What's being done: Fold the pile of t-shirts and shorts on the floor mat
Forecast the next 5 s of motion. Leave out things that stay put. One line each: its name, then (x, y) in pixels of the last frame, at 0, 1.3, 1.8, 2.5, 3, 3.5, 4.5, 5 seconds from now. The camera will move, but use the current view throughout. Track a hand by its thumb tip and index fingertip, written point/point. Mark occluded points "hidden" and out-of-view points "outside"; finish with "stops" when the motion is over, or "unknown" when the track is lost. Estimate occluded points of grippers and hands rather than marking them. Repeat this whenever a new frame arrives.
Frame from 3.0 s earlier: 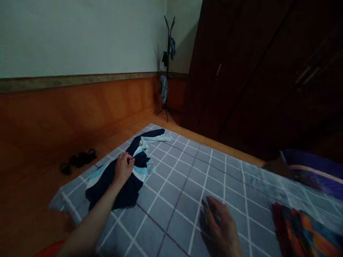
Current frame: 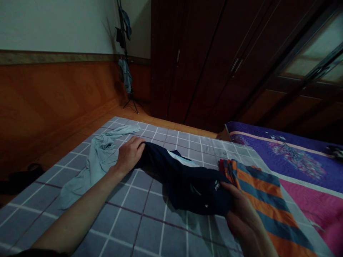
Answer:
navy polo shirt with blue and white stripes: (185, 182) (153, 166) (148, 184) (146, 180) (172, 175) (173, 190) (170, 195) (194, 107)
left hand: (144, 143)/(147, 144) (149, 171)/(150, 178) (142, 218)/(149, 216) (138, 205)/(134, 214) (95, 174)/(103, 166) (128, 149)/(128, 150) (142, 151)/(136, 156) (132, 84)/(137, 81)
right hand: (224, 181)/(221, 177) (178, 167)/(176, 155) (157, 165)/(154, 157) (148, 182)/(150, 169) unknown

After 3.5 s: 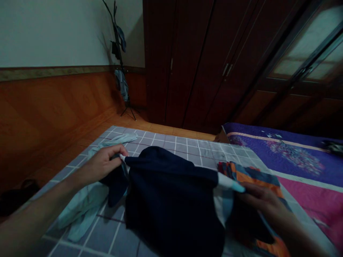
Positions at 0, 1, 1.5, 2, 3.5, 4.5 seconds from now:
navy polo shirt with blue and white stripes: (171, 200) (170, 206) (185, 117) (175, 195) (170, 194) (169, 176)
left hand: (125, 160)/(125, 161) (139, 160)/(134, 166) (125, 99)/(130, 95) (135, 142)/(138, 144) (131, 180)/(135, 179) (149, 138)/(147, 139)

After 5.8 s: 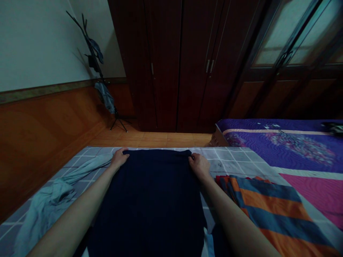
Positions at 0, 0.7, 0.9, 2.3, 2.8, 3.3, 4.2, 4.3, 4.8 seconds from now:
navy polo shirt with blue and white stripes: (153, 211) (153, 209) (153, 209) (158, 214) (158, 220) (153, 226) (135, 256) (135, 256) outside
left hand: (128, 154)/(128, 148) (131, 153)/(130, 146) (131, 153)/(129, 147) (117, 177)/(118, 168) (81, 237)/(72, 249) outside/(108, 234) outside outside outside
right hand: (191, 157)/(192, 158) (186, 163)/(179, 157) (183, 163)/(178, 158) (181, 161)/(187, 151) (179, 163)/(183, 153) (178, 163)/(183, 152) (207, 255)/(203, 223) outside/(216, 241) outside

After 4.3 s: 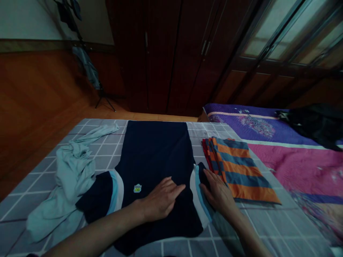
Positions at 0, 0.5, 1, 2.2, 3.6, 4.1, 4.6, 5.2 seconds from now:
navy polo shirt with blue and white stripes: (156, 175) (155, 174) (152, 172) (150, 171) (151, 172) (151, 172) (155, 172) (162, 172)
left hand: (172, 202)/(186, 190) (183, 212)/(185, 213) (191, 196)/(196, 197) (187, 176)/(188, 166) (186, 186)/(194, 179) (191, 210)/(195, 179) (188, 213)/(192, 172) (97, 181)/(99, 173)
right hand: (202, 182)/(202, 169) (210, 192)/(211, 183) (215, 190)/(216, 194) (189, 210)/(182, 202) (196, 205)/(190, 200) (191, 193)/(191, 181) (183, 195)/(189, 175) (136, 232)/(129, 199)

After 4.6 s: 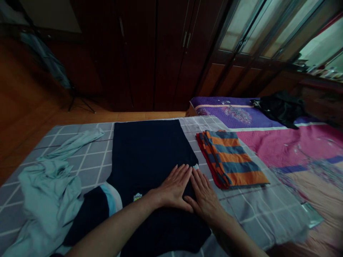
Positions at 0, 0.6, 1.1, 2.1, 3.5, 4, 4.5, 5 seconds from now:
navy polo shirt with blue and white stripes: (154, 177) (160, 175) (162, 173) (162, 174) (160, 176) (161, 179) (160, 184) (160, 185)
left hand: (195, 214)/(193, 171) (86, 206)/(86, 194) (77, 214)/(75, 215) (104, 242)/(115, 231) (106, 250)/(117, 228) outside/(138, 236) outside/(162, 248) outside
right hand: (186, 196)/(190, 174) (145, 256)/(131, 218) outside/(109, 256) (121, 183)/(124, 173) (139, 183)/(140, 179) (207, 241)/(193, 223) (218, 250)/outside (206, 241)/(200, 222)

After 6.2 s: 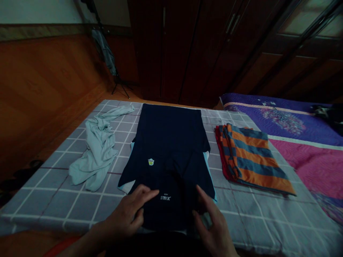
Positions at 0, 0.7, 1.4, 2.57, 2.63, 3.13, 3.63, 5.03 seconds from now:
navy polo shirt with blue and white stripes: (169, 156) (169, 156) (169, 155) (170, 156) (170, 156) (171, 150) (169, 128) (170, 134)
left hand: (139, 209)/(158, 193) (142, 198)/(148, 188) (139, 200)/(142, 189) (125, 205)/(146, 185) (126, 200)/(146, 185) (133, 166)/(144, 166) (154, 105)/(153, 106) (152, 110)/(152, 110)
right hand: (197, 209)/(196, 189) (194, 210)/(190, 194) (200, 207)/(199, 201) (215, 213)/(193, 194) (213, 209)/(192, 192) (206, 176)/(203, 181) (193, 111)/(193, 112) (182, 107)/(185, 113)

